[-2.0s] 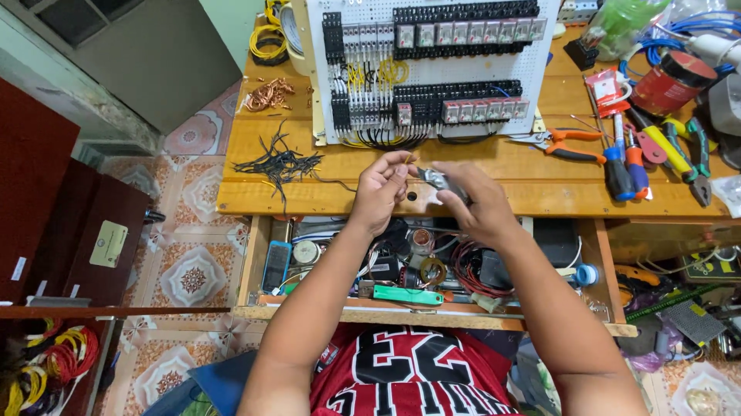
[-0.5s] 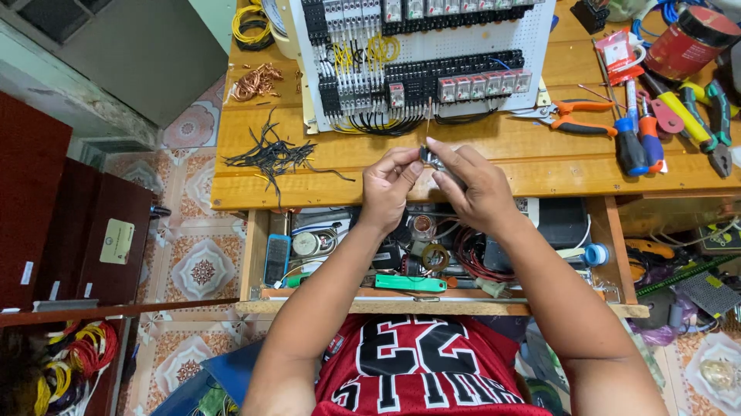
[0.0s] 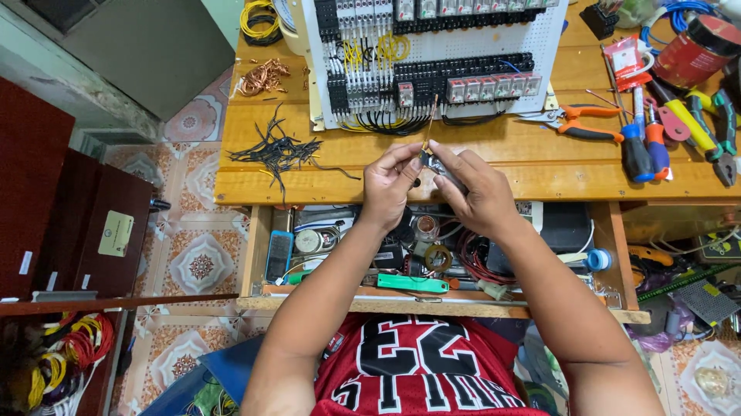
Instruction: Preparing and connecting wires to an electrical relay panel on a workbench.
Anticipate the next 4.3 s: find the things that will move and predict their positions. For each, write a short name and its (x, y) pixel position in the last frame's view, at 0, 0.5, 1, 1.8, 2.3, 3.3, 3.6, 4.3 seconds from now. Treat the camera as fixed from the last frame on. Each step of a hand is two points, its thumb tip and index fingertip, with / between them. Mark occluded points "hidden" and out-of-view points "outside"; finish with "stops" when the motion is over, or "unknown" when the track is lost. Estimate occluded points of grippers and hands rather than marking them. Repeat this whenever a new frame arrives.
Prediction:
silver-white utility knife: (447, 174) (447, 173) (449, 173) (451, 173) (449, 171) (455, 184) (451, 182) (308, 156)
yellow wire with exposed copper: (426, 141) (426, 140) (427, 142) (427, 140) (428, 142) (429, 147) (427, 145) (387, 117)
left hand: (422, 158)/(421, 143) (425, 163)/(424, 148) (426, 164)/(427, 151) (423, 163)/(425, 148) (429, 165)/(429, 150) (418, 161)/(422, 145) (415, 159)/(420, 145) (386, 137)/(394, 125)
right hand: (436, 178)/(430, 146) (438, 178)/(431, 147) (437, 176)/(432, 146) (436, 175)/(429, 144) (438, 174)/(431, 143) (456, 166)/(438, 141) (454, 164)/(437, 139) (324, 127)/(314, 97)

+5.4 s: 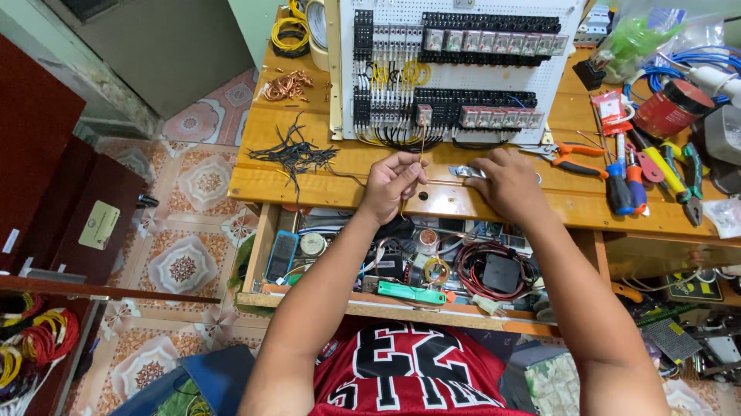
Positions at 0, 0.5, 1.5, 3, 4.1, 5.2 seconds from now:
silver-white utility knife: (482, 173) (511, 175) stops
yellow wire with exposed copper: (417, 166) (430, 173) (432, 157) (444, 180) (408, 182) (408, 216)
left hand: (419, 164)/(425, 159) (433, 174)/(436, 168) (422, 166)/(427, 164) (439, 181)/(442, 177) (403, 160)/(400, 161) (379, 148)/(383, 150)
right hand: (469, 181)/(474, 165) (427, 167)/(431, 164) (449, 147)/(449, 146) (449, 163)/(449, 163) (411, 182)/(415, 187) (421, 208)/(416, 228)

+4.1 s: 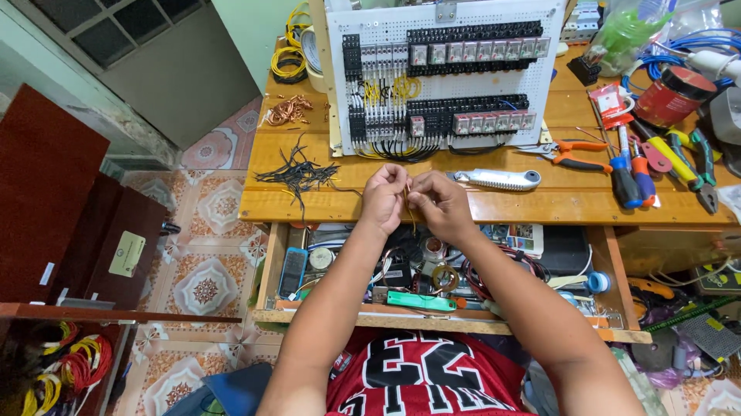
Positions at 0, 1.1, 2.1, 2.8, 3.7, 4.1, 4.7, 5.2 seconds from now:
yellow wire with exposed copper: (409, 192) (408, 225) (435, 176) (441, 187) (440, 189) (443, 181) (452, 181) (438, 190)
short strip of yellow insulation: hidden hidden (401, 160) (381, 148) (323, 163) hidden hidden hidden
left hand: (403, 170)/(400, 172) (378, 161)/(382, 164) (402, 160)/(401, 154) (383, 146)/(381, 138) (328, 157)/(320, 137) (443, 190)/(445, 180) (440, 184)/(444, 183) (429, 183)/(436, 185)
right hand: (408, 192)/(413, 196) (420, 217)/(417, 236) (470, 147)/(464, 159) (481, 156)/(473, 165) (474, 156)/(467, 165) (481, 158)/(472, 167) (492, 154)/(482, 163) (458, 180)/(446, 156)

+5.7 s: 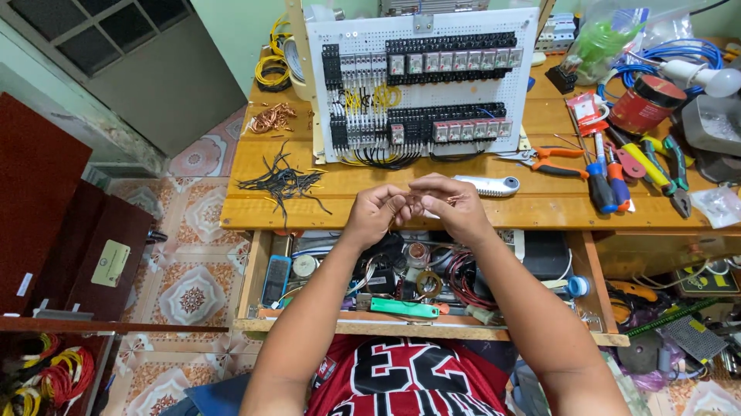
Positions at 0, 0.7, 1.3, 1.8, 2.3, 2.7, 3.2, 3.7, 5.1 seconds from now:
yellow wire with exposed copper: (415, 199) (409, 199) (408, 194) (404, 206) (401, 211) (386, 237) (421, 173) (411, 186) (400, 198)
left hand: (406, 195)/(411, 198) (405, 192)/(409, 200) (407, 199)/(413, 190) (410, 200)/(411, 193) (403, 191)/(402, 195) (317, 157)/(326, 163) (308, 172)/(303, 163) (400, 179)/(408, 186) (394, 181)/(390, 180)
right hand: (424, 199)/(415, 183) (412, 196)/(411, 188) (415, 189)/(418, 186) (416, 192)/(422, 173) (413, 190)/(413, 199) (395, 239)/(402, 250) (436, 155)/(435, 160) (422, 168)/(424, 172) (404, 198)/(404, 204)

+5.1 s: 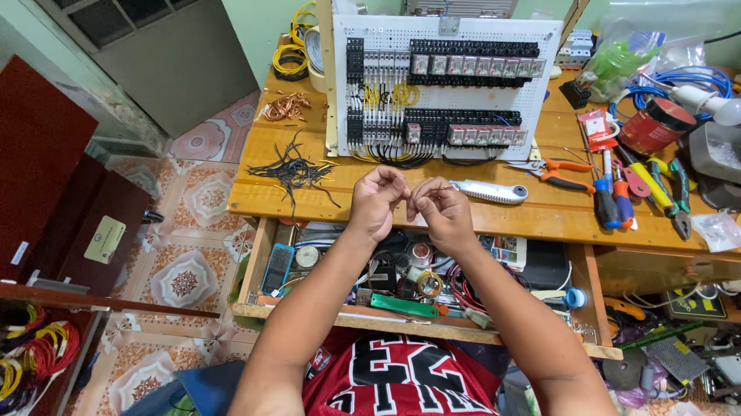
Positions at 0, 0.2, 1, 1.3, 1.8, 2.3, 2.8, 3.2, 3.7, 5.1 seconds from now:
yellow wire with exposed copper: (411, 195) (397, 237) (417, 171) (430, 178) (411, 190) (436, 187) (416, 195) (437, 198) (424, 181) (424, 196)
left hand: (406, 178)/(402, 177) (325, 117)/(324, 118) (368, 164)/(372, 151) (420, 184)/(425, 181) (413, 191)/(422, 180) (423, 187)/(422, 182) (408, 172)/(405, 172) (370, 158)/(392, 162) (413, 186)/(416, 185) (414, 204)/(413, 215)
right hand: (416, 195)/(415, 202) (395, 252)/(398, 260) (438, 165)/(438, 170) (445, 170)/(446, 175) (410, 203)/(413, 205) (455, 179)/(456, 188) (426, 195)/(425, 206) (432, 201)/(430, 211) (438, 169)/(435, 174) (440, 163)/(438, 172)

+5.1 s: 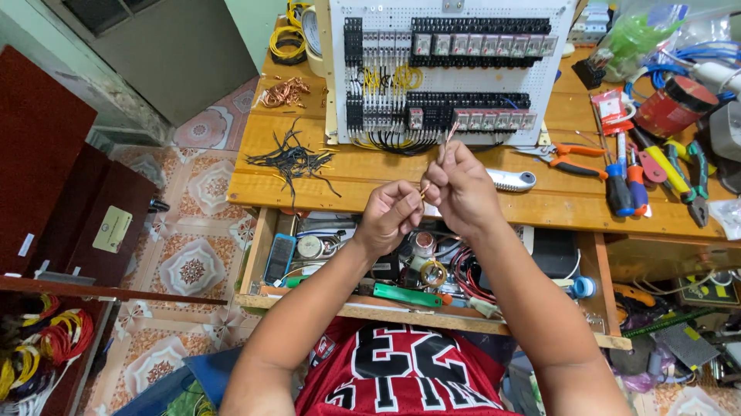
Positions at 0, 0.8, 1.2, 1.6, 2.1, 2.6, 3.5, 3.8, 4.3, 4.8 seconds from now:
yellow wire with exposed copper: (430, 185) (504, 136) (491, 141) (469, 165) (446, 185) (449, 181) (474, 185) (462, 190) (456, 185) (498, 130)
left hand: (419, 193)/(418, 205) (332, 154)/(332, 156) (339, 150)/(339, 136) (449, 187)/(453, 182) (440, 192)/(439, 185) (434, 181)/(437, 176) (457, 202)/(458, 173) (460, 204)/(463, 200) (453, 206)/(450, 211) (338, 148)/(337, 149)
right hand: (446, 150)/(444, 159) (532, 124)/(522, 129) (518, 132)/(505, 138) (495, 146)/(485, 155) (455, 176)/(457, 191) (476, 158)/(468, 171) (500, 144)/(495, 153) (479, 148)/(472, 161) (469, 143)/(466, 153) (531, 112)/(521, 127)

